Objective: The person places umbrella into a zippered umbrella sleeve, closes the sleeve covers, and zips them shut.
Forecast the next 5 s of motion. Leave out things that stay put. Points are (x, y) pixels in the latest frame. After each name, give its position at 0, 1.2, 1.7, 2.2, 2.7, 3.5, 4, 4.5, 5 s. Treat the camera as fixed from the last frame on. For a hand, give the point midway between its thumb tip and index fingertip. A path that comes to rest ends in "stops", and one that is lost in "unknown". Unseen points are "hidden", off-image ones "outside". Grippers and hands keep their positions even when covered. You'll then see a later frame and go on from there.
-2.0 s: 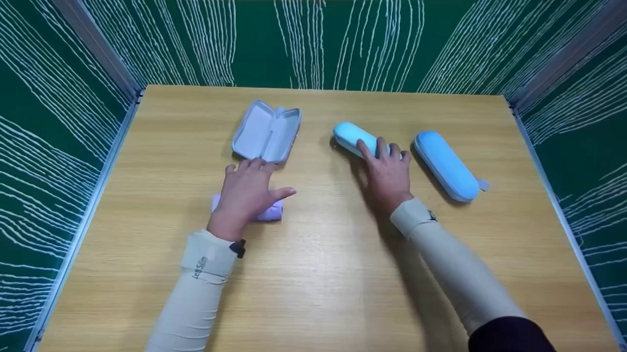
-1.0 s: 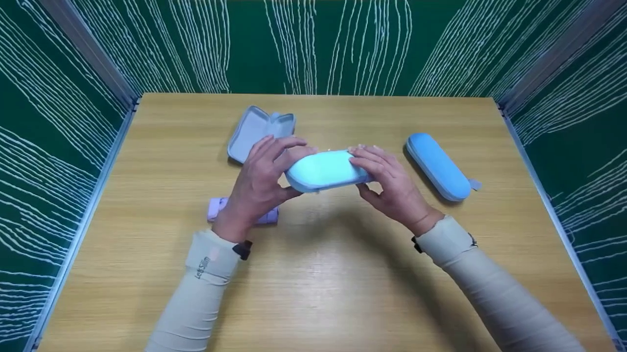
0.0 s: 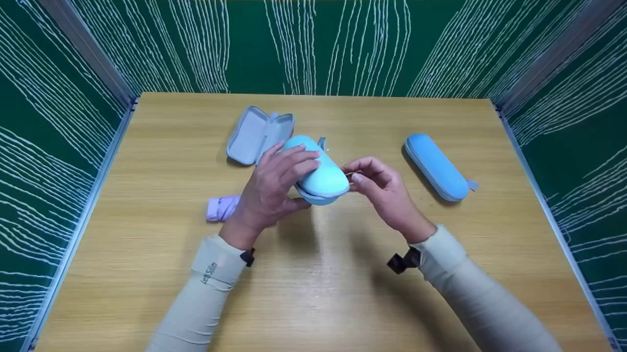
turquoise zippered case: (315, 170) (317, 179) (321, 187) (304, 178) (307, 175) (308, 165) (323, 160) (331, 164) (334, 163)
left hand: (333, 180) (341, 183) (346, 187) (337, 176) (333, 178) (338, 163) (322, 160) (338, 170) (347, 170)
right hand: (362, 171) (374, 183) (377, 194) (375, 187) (384, 179) (368, 173) (391, 166) (392, 167) (374, 175)

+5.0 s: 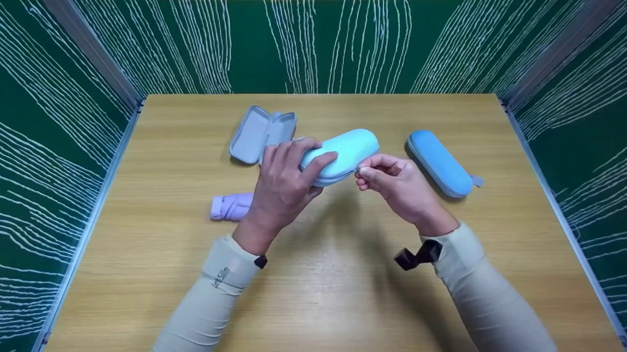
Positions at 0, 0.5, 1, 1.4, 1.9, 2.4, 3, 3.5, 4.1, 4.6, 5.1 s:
turquoise zippered case: (333, 158) (334, 164) (339, 179) (328, 169) (316, 158) (313, 165) (303, 162) (304, 163) (298, 161) (299, 161) (305, 162)
left hand: (345, 165) (346, 164) (354, 176) (353, 174) (347, 163) (345, 169) (348, 163) (345, 163) (334, 162) (337, 163) (342, 166)
right hand: (373, 169) (379, 168) (385, 173) (386, 176) (381, 179) (385, 175) (367, 176) (361, 179) (367, 162) (343, 165) (340, 176)

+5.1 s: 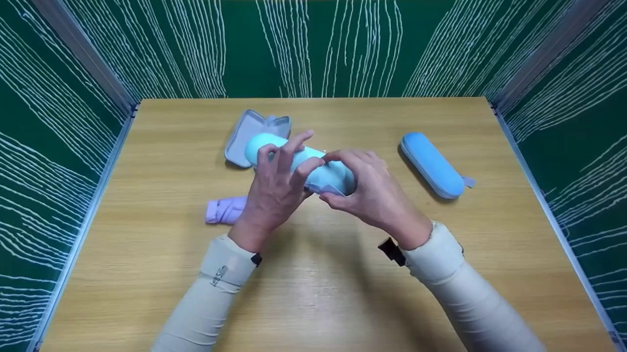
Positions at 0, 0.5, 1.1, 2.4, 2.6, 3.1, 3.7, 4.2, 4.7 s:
turquoise zippered case: (300, 164) (313, 154) (359, 144) (352, 161) stops
folded lavender umbrella: (239, 210) (239, 210) (239, 210) (239, 210) (239, 210) (241, 210) (247, 199) (250, 134) (266, 127)
left hand: (336, 168) (320, 151) (284, 152) (273, 178) (267, 197) (265, 205) (270, 194) (262, 129) (280, 117)
right hand: (334, 178) (341, 170) (376, 154) (368, 188) (378, 190) (385, 195) (392, 197) (393, 200) (405, 205)

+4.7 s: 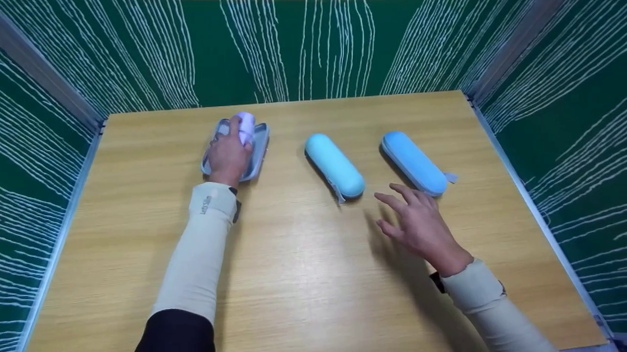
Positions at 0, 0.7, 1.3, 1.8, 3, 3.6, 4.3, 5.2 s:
purple zippered case with gray lining: (236, 151) (243, 149) (242, 150) (242, 151) (258, 153) (261, 161) (268, 164) (257, 189)
folded lavender umbrella: (242, 138) (260, 154) (260, 156) (259, 153) hidden hidden hidden hidden
left hand: (257, 125) (278, 147) (266, 162) (270, 159) (283, 156) (277, 159) (295, 167) (281, 183)
right hand: (389, 208) (390, 212) (390, 216) (390, 217) (391, 221) (386, 222) (387, 223) (370, 218)

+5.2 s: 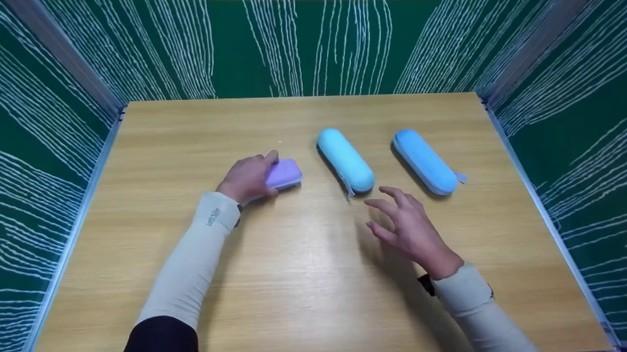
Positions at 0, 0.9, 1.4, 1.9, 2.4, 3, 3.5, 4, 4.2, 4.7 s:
purple zippered case with gray lining: (268, 179) (305, 169) (303, 170) (300, 178) (305, 184) (316, 168) (304, 157) (309, 152) (307, 151) (309, 158)
left hand: (293, 175) (329, 161) (329, 162) (326, 170) (330, 182) (340, 170) (351, 152) (339, 152) (340, 154) (333, 156)
right hand: (379, 212) (352, 181) (353, 179) (359, 179) (365, 178) (374, 169) (369, 159) (358, 167) (361, 166) (355, 169)

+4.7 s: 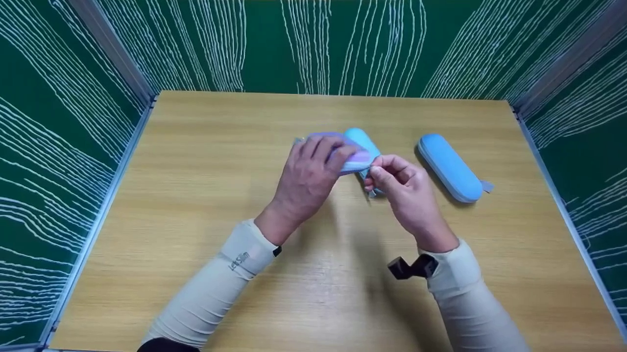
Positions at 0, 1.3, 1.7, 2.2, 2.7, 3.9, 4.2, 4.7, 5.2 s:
purple zippered case with gray lining: (337, 154) (334, 178) (336, 164) (352, 164) (355, 159) (347, 158) (337, 162) (336, 160) (333, 154)
left hand: (361, 154) (368, 182) (366, 175) (364, 188) (358, 173) (358, 162) (349, 164) (360, 158) (362, 159)
right hand: (383, 169) (376, 184) (380, 181) (392, 167) (396, 170) (402, 167) (407, 174) (393, 181) (390, 176)

